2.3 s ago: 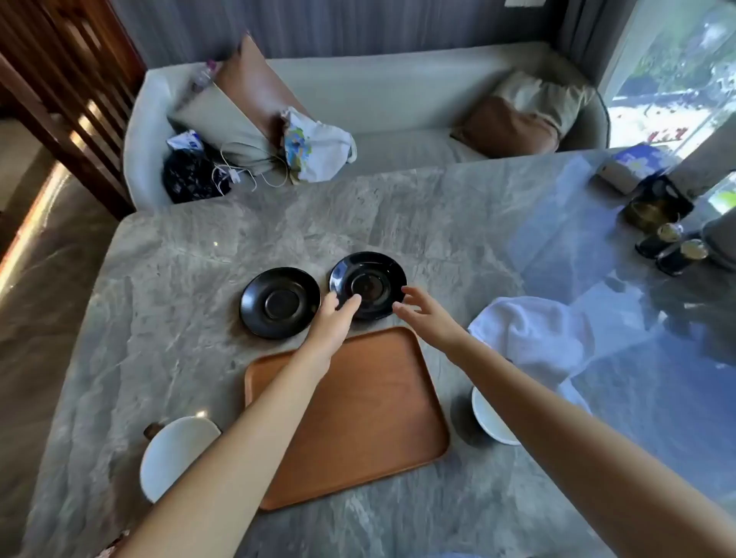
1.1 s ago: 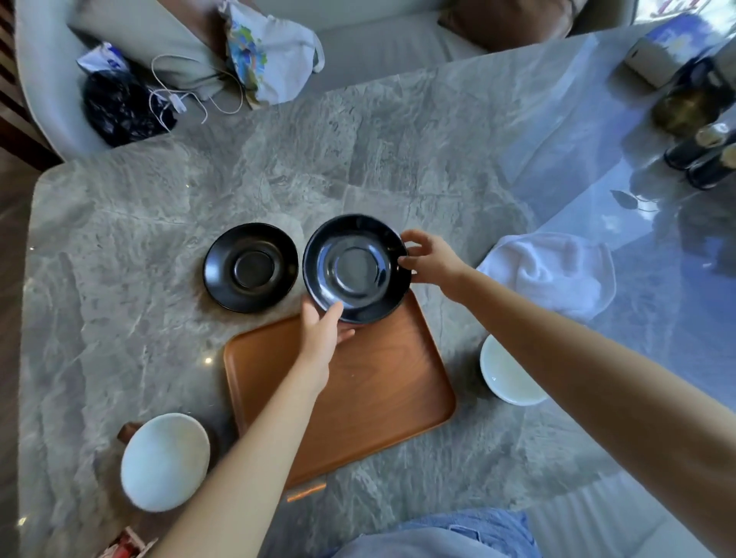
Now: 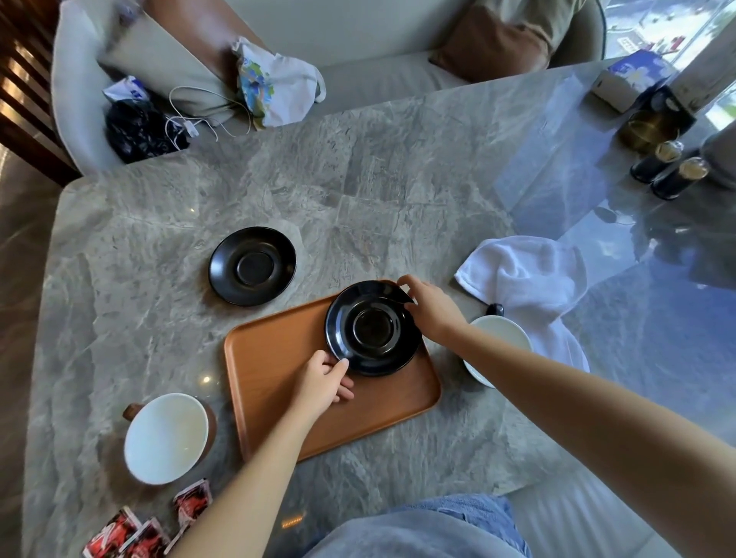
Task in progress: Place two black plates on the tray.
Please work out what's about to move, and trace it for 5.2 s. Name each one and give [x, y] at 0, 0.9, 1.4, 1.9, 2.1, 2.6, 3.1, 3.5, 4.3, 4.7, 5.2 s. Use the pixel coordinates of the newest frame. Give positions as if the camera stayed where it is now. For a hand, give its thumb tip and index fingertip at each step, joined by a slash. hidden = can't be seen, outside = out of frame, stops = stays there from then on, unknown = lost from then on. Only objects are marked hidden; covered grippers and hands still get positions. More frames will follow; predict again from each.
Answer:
matte black saucer: [252, 266] [252, 266] [254, 266] [256, 268] [256, 267] [267, 329] [279, 370] [276, 370] [270, 361] stops
left hand: [344, 359]/[341, 369] [235, 312]/[237, 308] [230, 299]/[228, 292] [247, 311]/[231, 304] [243, 310]/[231, 304] [232, 345]/[224, 329] [226, 354]/[232, 333] [229, 356]/[234, 324] [226, 342]/[232, 324] [227, 340]/[233, 325] [225, 335]/[232, 322]
right hand: [408, 303]/[397, 284] [310, 258]/[307, 254] [294, 277]/[299, 266] [306, 280]/[298, 264] [306, 281]/[292, 262] [304, 294]/[283, 286] [295, 321]/[273, 320] [284, 323]/[267, 314] [288, 317]/[271, 304] [292, 322]/[271, 302] [279, 319]/[274, 301]

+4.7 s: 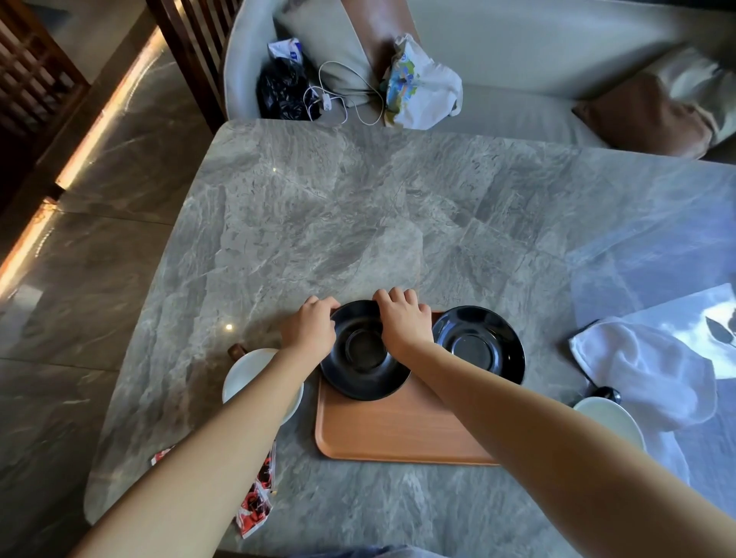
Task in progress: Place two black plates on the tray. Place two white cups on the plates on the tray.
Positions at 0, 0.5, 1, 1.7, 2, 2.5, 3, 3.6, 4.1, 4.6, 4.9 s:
brown cup with white inside: [259, 384] [259, 384] [264, 390] [268, 407] [319, 377] [371, 348] [371, 339] stops
black cup with white inside: [611, 427] [611, 427] [611, 427] [611, 427] [611, 427] [611, 427] [611, 427] [611, 427] [611, 427] [611, 427] [597, 438]
left hand: [330, 317]/[337, 304] [331, 312]/[338, 301] [241, 379]/[227, 358] [248, 423]/[222, 402] [291, 381]/[288, 373] [356, 369]/[344, 354] [360, 349]/[343, 338] [355, 359]/[334, 342] [465, 382]/[428, 330] [600, 436]/[569, 378] [565, 426]/[564, 397]
right hand: [393, 323]/[379, 297] [382, 315]/[381, 297] [296, 368]/[293, 351] [306, 401]/[294, 371] [346, 376]/[341, 348] [394, 360]/[393, 333] [395, 347]/[391, 316] [401, 357]/[407, 331] [513, 400]/[528, 361] [617, 446]/[622, 427] [614, 443]/[606, 448]

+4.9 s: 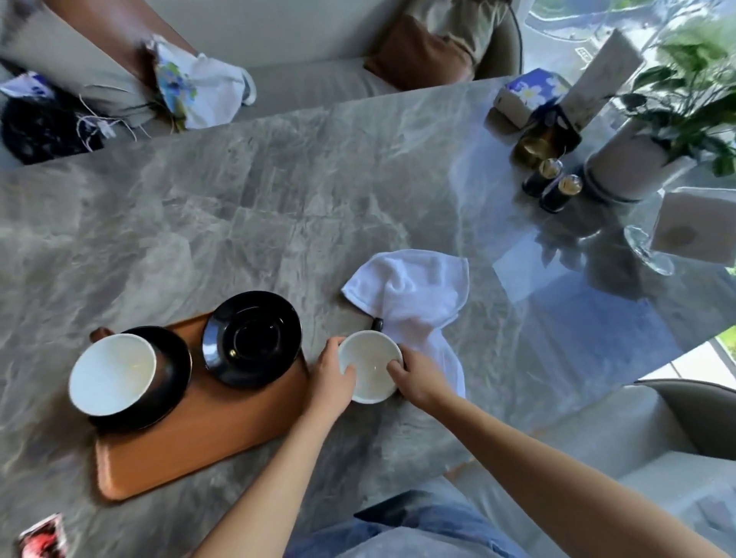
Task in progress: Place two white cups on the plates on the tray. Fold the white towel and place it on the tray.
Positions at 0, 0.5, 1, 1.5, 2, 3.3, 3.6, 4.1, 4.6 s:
black cup with white inside: [369, 366] [301, 337] [260, 338] [245, 331] [241, 330] [248, 331] stops
white towel: [414, 297] [414, 297] [414, 297] [414, 297] [414, 297] [414, 297] [414, 297] [411, 294] [413, 281]
left hand: [348, 367]/[346, 342] [281, 335]/[272, 327] [242, 348]/[237, 342] [228, 340]/[221, 334] [225, 337]/[219, 331] [237, 341]/[195, 316] [337, 343]/[316, 318] [447, 380]/[427, 366] [402, 279]/[411, 277]
right hand: [390, 363]/[389, 370] [326, 324]/[313, 328] [277, 311]/[291, 334] [265, 305]/[278, 321] [262, 305]/[276, 324] [311, 359]/[313, 342] [406, 377]/[391, 369] [428, 355]/[429, 353] [413, 278]/[425, 283]

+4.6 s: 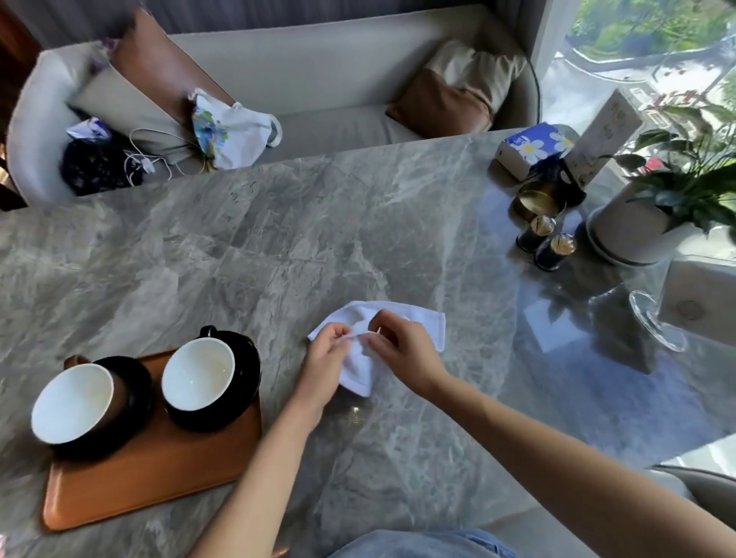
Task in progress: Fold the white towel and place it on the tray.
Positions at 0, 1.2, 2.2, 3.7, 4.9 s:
white towel: [375, 336] [367, 285] [388, 404] [388, 401] [377, 401]
left hand: [351, 337]/[358, 337] [260, 275]/[279, 293] [309, 364]/[309, 355] [305, 357]/[300, 353] [360, 447]/[358, 413]
right hand: [364, 336]/[376, 343] [471, 244]/[448, 259] [461, 350]/[457, 369] [462, 344]/[459, 354] [406, 370]/[392, 357]

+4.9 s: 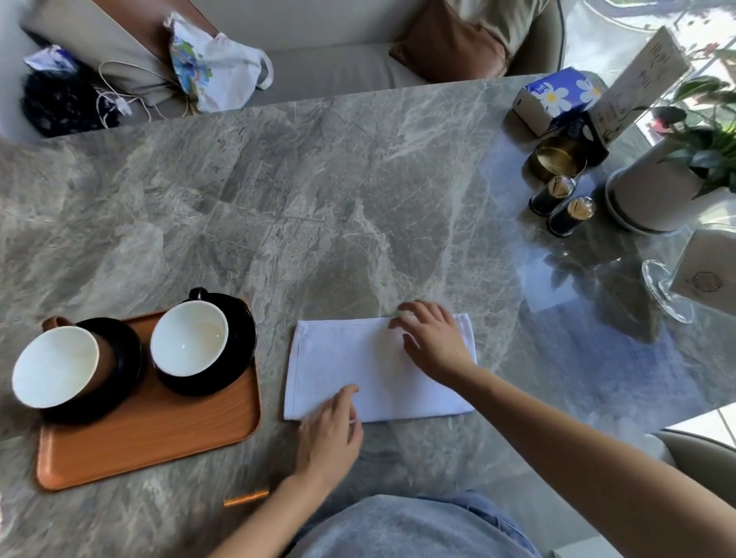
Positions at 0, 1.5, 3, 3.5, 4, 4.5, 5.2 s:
white towel: [377, 367] [378, 350] [377, 331] [368, 365] [369, 369] [366, 363] [366, 363]
left hand: [360, 413]/[359, 380] [350, 440]/[351, 434] [346, 362]/[338, 373] [342, 364]/[329, 382] [336, 344]/[330, 357] [325, 326]/[311, 341] [323, 325]/[309, 338]
right hand: [409, 337]/[394, 324] [412, 431]/[412, 418] [413, 373]/[415, 361] [407, 393]/[408, 393] [409, 339]/[404, 342] [396, 311]/[394, 314] [395, 312]/[401, 308]

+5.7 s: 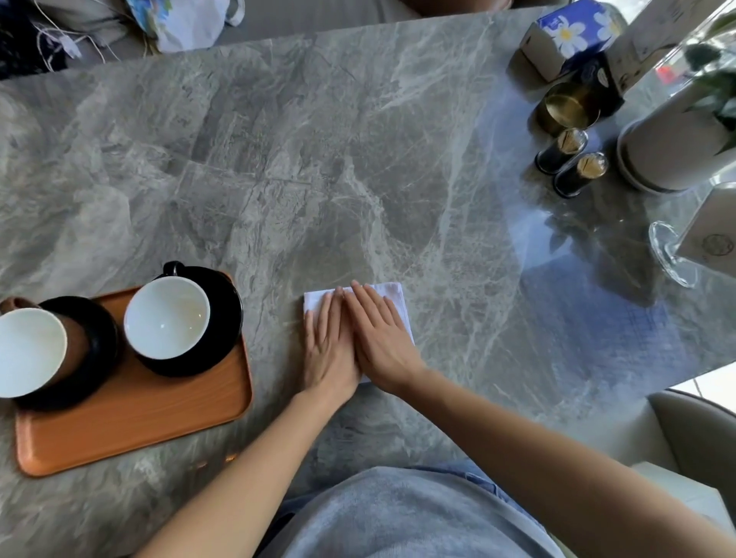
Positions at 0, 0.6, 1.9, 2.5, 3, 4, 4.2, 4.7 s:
white towel: [358, 331] [355, 335] [357, 332] [358, 356] [362, 356] stops
left hand: [357, 346]/[344, 302] [353, 344]/[333, 308] [314, 377]/[326, 359] [318, 360]/[318, 366] [319, 343]/[318, 347] [321, 342]/[314, 342] [321, 343]/[313, 342] [349, 371]/[343, 330]
right hand: [356, 327]/[350, 291] [359, 336]/[361, 299] [396, 374]/[388, 335] [401, 344]/[399, 339] [408, 334]/[401, 326] [409, 329]/[408, 321] [407, 326]/[404, 319] [404, 327]/[396, 303]

